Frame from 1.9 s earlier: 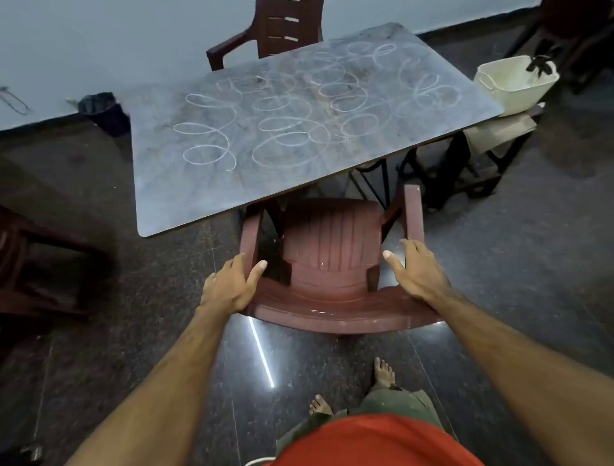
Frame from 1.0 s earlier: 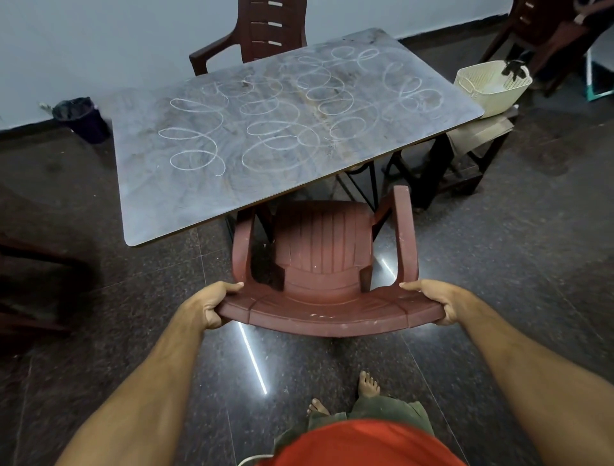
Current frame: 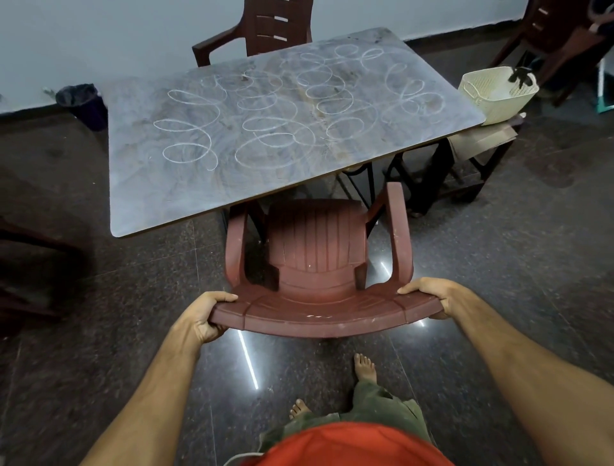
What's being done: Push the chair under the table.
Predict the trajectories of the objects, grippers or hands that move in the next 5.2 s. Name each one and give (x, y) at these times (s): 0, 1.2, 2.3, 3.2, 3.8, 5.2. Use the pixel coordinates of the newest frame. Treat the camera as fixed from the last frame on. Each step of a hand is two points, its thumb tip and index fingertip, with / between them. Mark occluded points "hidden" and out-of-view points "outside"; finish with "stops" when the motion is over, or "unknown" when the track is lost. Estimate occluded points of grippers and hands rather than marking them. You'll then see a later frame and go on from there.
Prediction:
maroon plastic armchair: (318, 272) (344, 243) (344, 237) (343, 236) (342, 237) (339, 240)
left hand: (238, 304)/(242, 302) (308, 280)/(310, 274) (310, 243)/(287, 241) (311, 275)/(321, 258) stops
right hand: (396, 296)/(397, 299) (435, 236)/(433, 240) (424, 202)/(419, 200) (450, 219)/(431, 216) (450, 219)/(432, 216) (453, 218)/(435, 220)

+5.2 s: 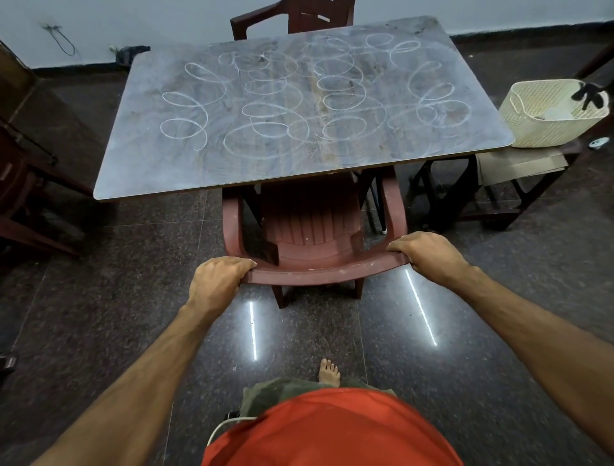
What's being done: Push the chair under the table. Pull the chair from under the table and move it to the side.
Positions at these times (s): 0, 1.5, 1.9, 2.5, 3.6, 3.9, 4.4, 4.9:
left hand: (230, 282)/(249, 265) (239, 253)/(225, 240) (218, 230)/(190, 202) (68, 209)/(19, 173) outside outside outside (21, 11)/outside
right hand: (407, 252)/(389, 250) (384, 228)/(403, 234) (285, 211)/(305, 185) (117, 194)/(141, 159) (37, 104)/(60, 85) (34, 86)/(58, 69) (20, 52)/(49, 39) (50, 17)/(76, 6)

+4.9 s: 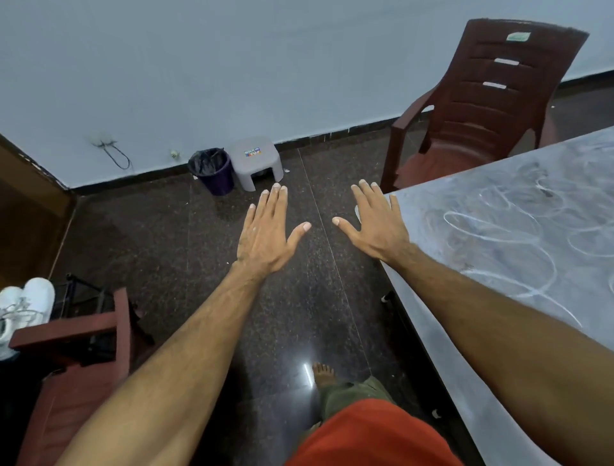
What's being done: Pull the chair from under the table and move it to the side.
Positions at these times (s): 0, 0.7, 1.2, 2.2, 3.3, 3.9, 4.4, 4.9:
left hand: (305, 221)/(280, 187) (276, 125)/(265, 103) (281, 88)/(279, 70) (350, 32)/(356, 24) (407, 7)/outside (455, 3)/outside outside (506, 7)/(532, 5)
right hand: (337, 216)/(356, 185) (304, 133)/(326, 117) (308, 97)/(332, 89) (368, 48)/(392, 47) (419, 27)/(439, 37) (453, 26)/(470, 40) (469, 21)/(480, 39) (470, 29)/(478, 49)

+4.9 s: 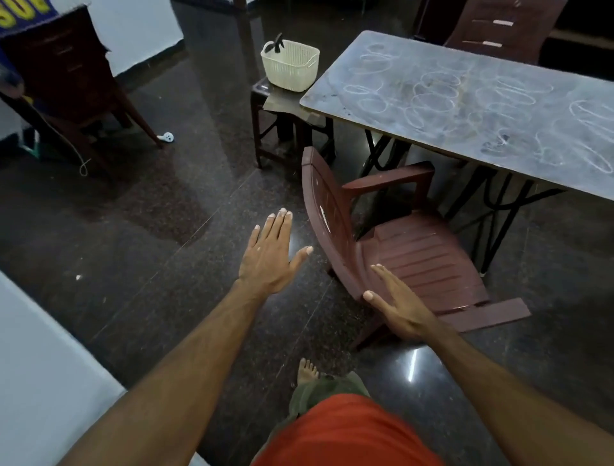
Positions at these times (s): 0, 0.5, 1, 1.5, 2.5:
maroon plastic armchair with white sticker: (384, 255) (384, 255) (387, 265) (383, 266) (382, 269)
left hand: (309, 246)/(284, 212) (322, 193)/(311, 164) (323, 169)/(322, 153) (328, 168)/(323, 164) (328, 181)/(317, 181)
right hand: (366, 293)/(374, 265) (366, 297)/(368, 284) (373, 277)/(366, 280) (382, 280)/(373, 288) (368, 288)/(361, 291)

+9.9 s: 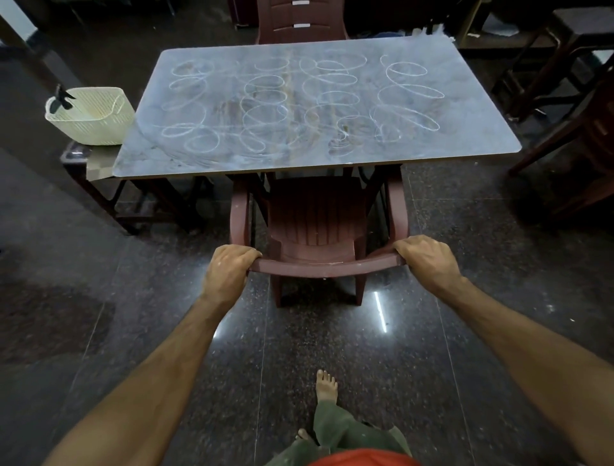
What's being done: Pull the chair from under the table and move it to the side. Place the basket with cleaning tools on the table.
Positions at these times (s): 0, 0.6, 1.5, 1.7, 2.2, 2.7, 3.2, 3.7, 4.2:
left hand: (246, 271)/(257, 260) (247, 273)/(259, 260) (249, 267)/(260, 259) (253, 263)/(267, 257) (252, 267)/(264, 258) (263, 269)/(267, 260) (282, 264)/(269, 232) (197, 221)/(170, 195) (68, 210)/(39, 187)
right hand: (409, 254)/(401, 252) (412, 255)/(404, 254) (406, 266)/(392, 240) (399, 259)/(385, 250) (398, 258)/(391, 258) (390, 265)/(382, 256) (314, 252)/(321, 244) (228, 212)/(243, 181) (103, 187)/(128, 159)

